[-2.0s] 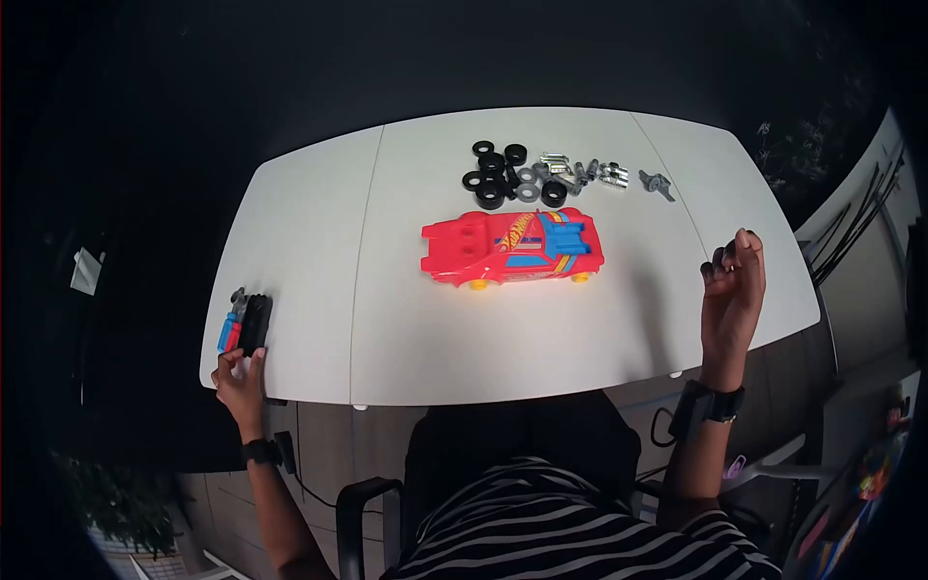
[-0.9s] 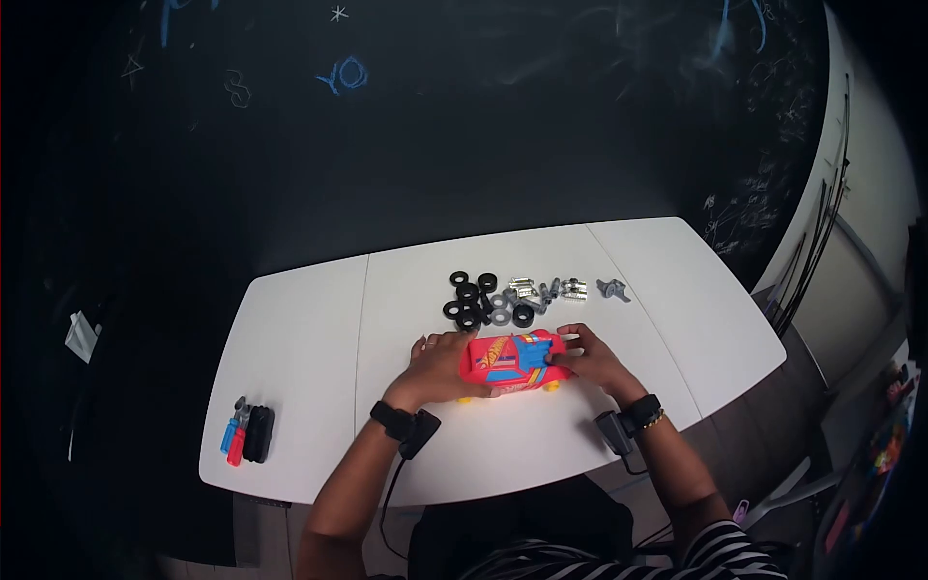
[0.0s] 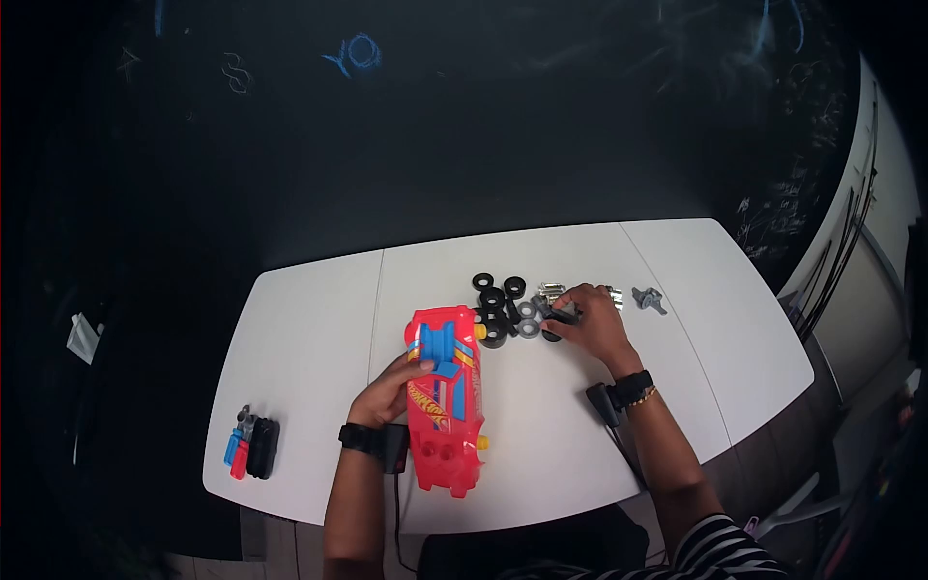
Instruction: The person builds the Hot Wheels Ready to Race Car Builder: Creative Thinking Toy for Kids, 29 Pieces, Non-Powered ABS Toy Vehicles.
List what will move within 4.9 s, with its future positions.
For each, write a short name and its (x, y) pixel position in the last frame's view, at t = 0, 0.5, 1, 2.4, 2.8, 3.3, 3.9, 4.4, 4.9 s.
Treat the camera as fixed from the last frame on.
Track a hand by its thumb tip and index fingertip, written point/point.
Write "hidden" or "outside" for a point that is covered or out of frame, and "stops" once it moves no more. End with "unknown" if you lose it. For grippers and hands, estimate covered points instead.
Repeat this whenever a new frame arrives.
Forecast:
black toy tire: (551, 332) (535, 315) (487, 335) (475, 333) (477, 335) (478, 335) (480, 334) (485, 338) (489, 341)
gray wheel ring: (528, 328) hidden hidden (480, 332) (482, 336) (482, 336) (485, 335) (494, 345) (494, 343)
gray toy bolt: (541, 304) (541, 304) (541, 304) (541, 304) (541, 304) (546, 311) (496, 327) (496, 339) (500, 341)
right hand: (550, 320)/(561, 304) (537, 331)/(552, 312) (498, 356)/(501, 321) (483, 347)/(477, 311) (551, 315)/(553, 300) (545, 327)/(554, 317) (518, 332)/(508, 318) (493, 338)/(498, 325) (507, 348)/(517, 341)

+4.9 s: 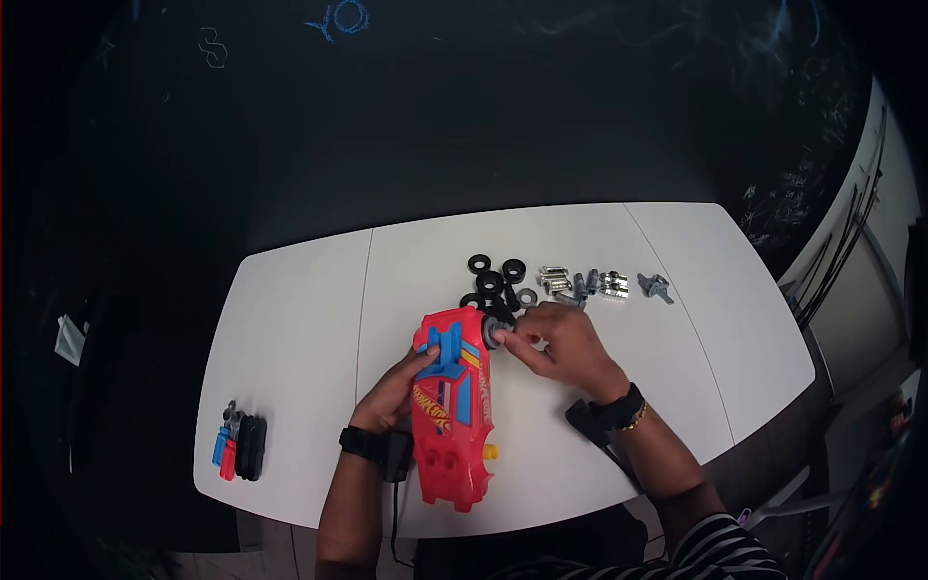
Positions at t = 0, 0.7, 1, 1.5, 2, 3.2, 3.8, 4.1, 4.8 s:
red toy car body: (451, 405) (450, 404) (450, 404) (450, 404) (449, 405) (452, 406) (451, 406) (450, 406) (408, 363)
black toy tire: (487, 333) (486, 332) (485, 332) (487, 332) (486, 332) (488, 334) (487, 334) (486, 334) (391, 287)
gray wheel ring: (492, 333) (490, 332) (489, 333) (492, 332) (490, 332) (492, 334) (491, 334) (490, 334) (392, 284)
gray toy bolt: (499, 333) (497, 330) (497, 330) (499, 332) (497, 331) (497, 332) (498, 334) (496, 332) (393, 283)
left hand: (435, 341)/(444, 338) (434, 341)/(448, 343) (433, 341)/(447, 342) (434, 343)/(444, 339) (433, 342)/(446, 344) (435, 342)/(445, 339) (435, 343)/(445, 340) (433, 343)/(444, 339) (358, 315)/(388, 315)
right hand: (507, 343)/(518, 334) (496, 330)/(508, 326) (496, 325)/(510, 328) (501, 344)/(496, 322) (497, 336)/(502, 315) (510, 334)/(513, 323) (502, 342)/(508, 323) (499, 342)/(507, 320) (493, 350)/(490, 323)

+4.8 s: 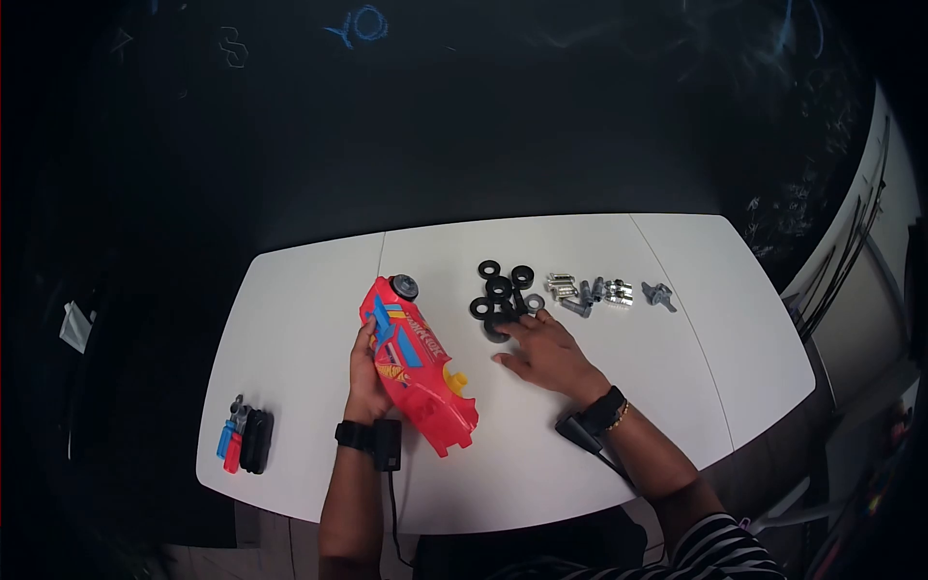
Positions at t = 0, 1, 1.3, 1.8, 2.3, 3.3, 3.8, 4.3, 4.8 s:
black toy tire: (497, 328) (464, 370) stops
black wheel ring: (481, 307) (481, 307) (479, 307) (469, 351) (457, 370) (464, 370) stops
black toy bolt: hidden hidden hidden hidden hidden (497, 329) (477, 357) (468, 362) (464, 371)
right hand: (501, 352)/(499, 326) (461, 352)/(463, 325) (490, 318)/(479, 294) (482, 368)/(471, 339) (468, 375)/(467, 346) (506, 349)/(501, 325) (479, 372)/(464, 353) (479, 372)/(455, 355) (467, 361)/(487, 357)

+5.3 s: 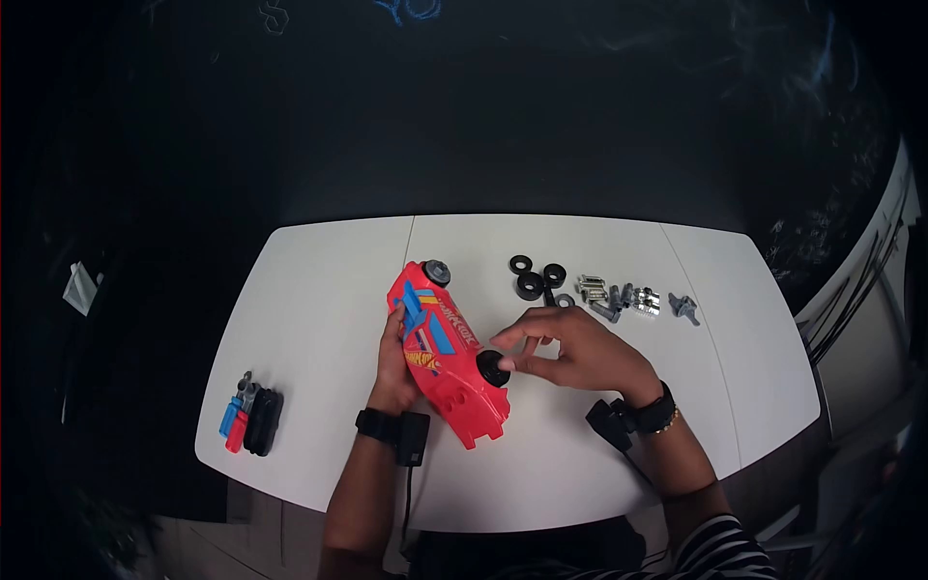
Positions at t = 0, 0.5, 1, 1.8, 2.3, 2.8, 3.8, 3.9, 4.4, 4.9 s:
red toy car body: (447, 352) (448, 353) (447, 353) (438, 306) (482, 345) (476, 356) (451, 349) stops
black toy tire: (436, 274) (437, 274) (436, 274) (378, 242) hidden hidden hidden hidden hidden hidden
black toy tire: (492, 368) (491, 369) (492, 369) (486, 275) hidden hidden hidden hidden hidden hidden
black toy tire: (529, 286) (529, 286) (529, 286) (529, 286) (529, 286) (517, 288) (487, 294) (486, 294) (478, 296) (477, 296)
gray wheel ring: (438, 271) (438, 272) (439, 273) (378, 238) hidden hidden hidden hidden hidden hidden
black wheel ring: (494, 367) (494, 368) (495, 368) (486, 270) hidden hidden hidden hidden hidden hidden
gray toy bolt: (439, 270) (440, 270) (441, 271) (378, 235) hidden hidden hidden hidden hidden hidden
black toy bolt: (499, 364) (499, 366) (500, 366) (487, 266) hidden hidden hidden hidden hidden hidden
left hand: (398, 298)/(430, 302) (399, 298)/(431, 302) (399, 299)/(432, 302) (336, 302)/(390, 275) (397, 321)/(426, 301) (454, 365)/(454, 323) (423, 327)/(448, 330) (420, 328)/(447, 329) (418, 324)/(447, 329) (415, 321)/(444, 328)
right hand: (508, 359)/(508, 347) (498, 361)/(516, 367) (507, 370)/(500, 349) (499, 321)/(494, 305) (551, 279)/(532, 297) (525, 288)/(519, 255) (498, 315)/(487, 274) (498, 315)/(483, 274) (515, 278)/(501, 235) (507, 269)/(496, 244)

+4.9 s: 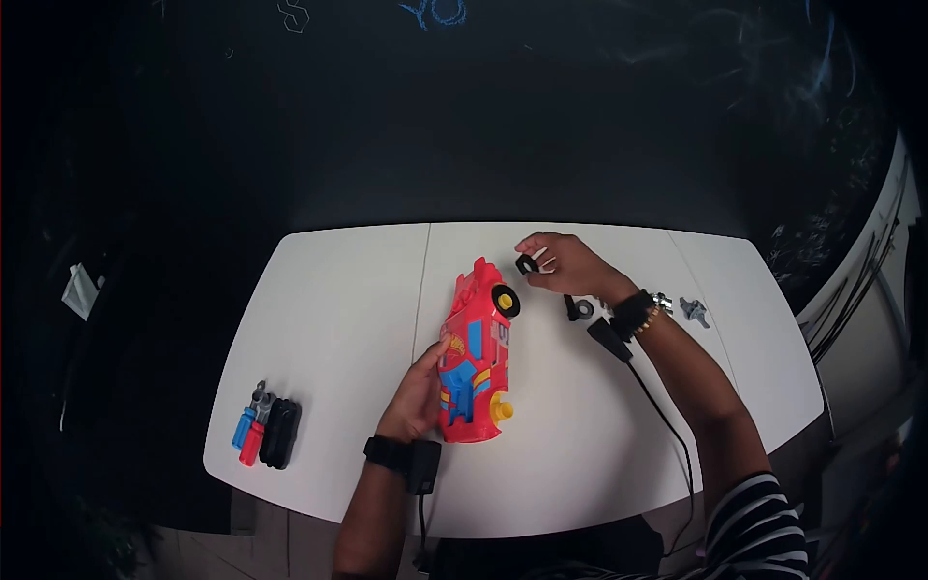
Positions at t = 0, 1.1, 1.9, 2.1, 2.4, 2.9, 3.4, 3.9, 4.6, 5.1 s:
black wheel ring: (526, 265) (506, 299) stops
black toy bolt: (571, 307) (574, 306) (520, 297) (513, 298) stops
right hand: (531, 276)/(519, 250) (574, 316)/(574, 307) (529, 301)/(519, 292) (519, 304)/(507, 294) (508, 286)/(508, 274) (512, 296)/(516, 292) (511, 298)/(518, 293) (505, 288)/(524, 298) (501, 284)/(528, 300) (507, 290)/(529, 299)

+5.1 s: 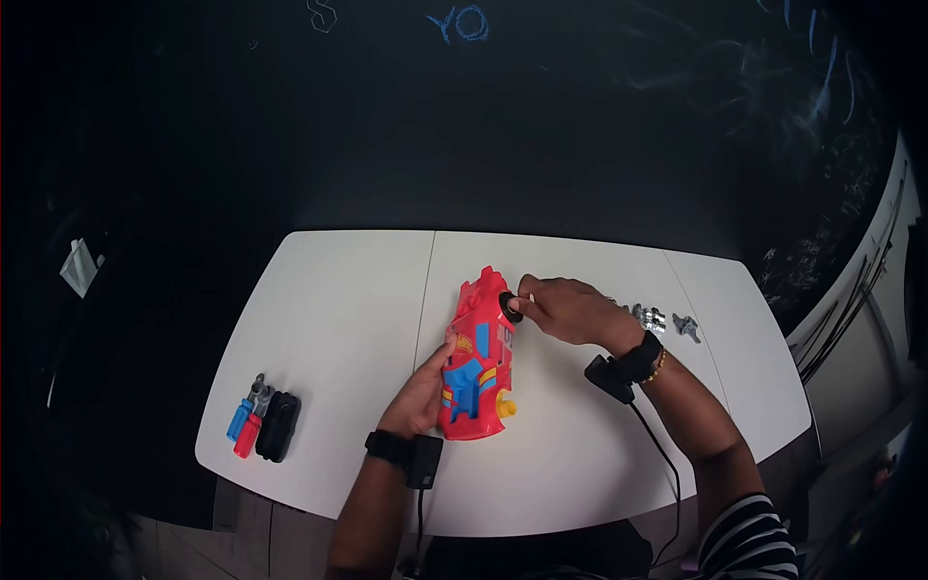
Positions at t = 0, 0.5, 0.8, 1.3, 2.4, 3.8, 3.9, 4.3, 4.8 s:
red toy car body: (477, 357) (477, 358) (477, 356) (476, 356) (476, 353) (467, 344) stops
black toy tire: (509, 307) (512, 308) (511, 308) (510, 307) (506, 304) (480, 287) stops
black toy tire: hidden hidden hidden hidden (573, 295) (511, 378) (511, 378) stops
gray wheel ring: hidden hidden hidden hidden (582, 319) (579, 321) (578, 321) (537, 346) (502, 378)
black wheel ring: (512, 306) (515, 308) (514, 306) (513, 307) (509, 302) (483, 284) stops
black toy bolt: (515, 304) (518, 307) (516, 305) (517, 305) (510, 301) (484, 283) stops
left hand: (452, 329)/(477, 336) (453, 329)/(476, 339) (452, 329)/(477, 338) (455, 329)/(479, 338) (451, 327)/(474, 333) (435, 324)/(463, 324) stops
right hand: (514, 294)/(533, 305) (515, 294)/(531, 302) (521, 285)/(538, 302) (519, 299)/(538, 307) (542, 267)/(558, 281) (593, 319)/(577, 303) (594, 330)/(575, 314) (549, 362)/(539, 339) (520, 400)/(511, 386)

